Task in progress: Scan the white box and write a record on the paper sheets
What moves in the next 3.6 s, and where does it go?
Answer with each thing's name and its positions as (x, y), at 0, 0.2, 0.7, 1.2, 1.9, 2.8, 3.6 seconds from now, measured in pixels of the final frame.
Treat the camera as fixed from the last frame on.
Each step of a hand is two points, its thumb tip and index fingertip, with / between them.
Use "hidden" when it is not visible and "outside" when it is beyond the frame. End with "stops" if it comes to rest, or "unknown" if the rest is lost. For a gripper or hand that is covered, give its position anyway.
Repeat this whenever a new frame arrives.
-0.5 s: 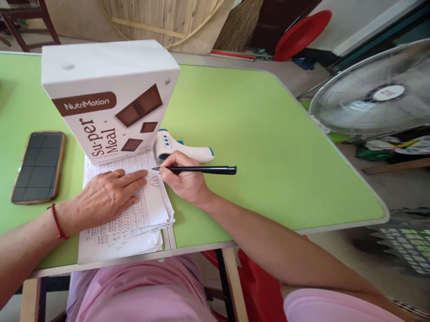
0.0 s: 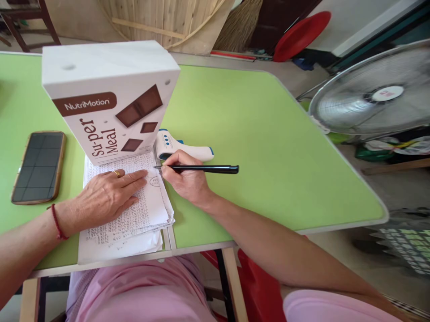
black pen: (198, 167) (197, 167) (202, 167) (200, 165) (196, 165) (174, 196) (148, 191)
left hand: (136, 195)/(144, 183) (136, 195)/(144, 183) (136, 195)/(144, 183) (136, 195)/(144, 183) (136, 195)/(144, 183) (135, 195)/(143, 183) (66, 183)/(20, 157)
right hand: (164, 167)/(168, 172) (163, 167)/(168, 172) (166, 166)/(169, 170) (165, 166)/(168, 170) (163, 167)/(166, 170) (177, 171)/(166, 174) (162, 178)/(152, 177)

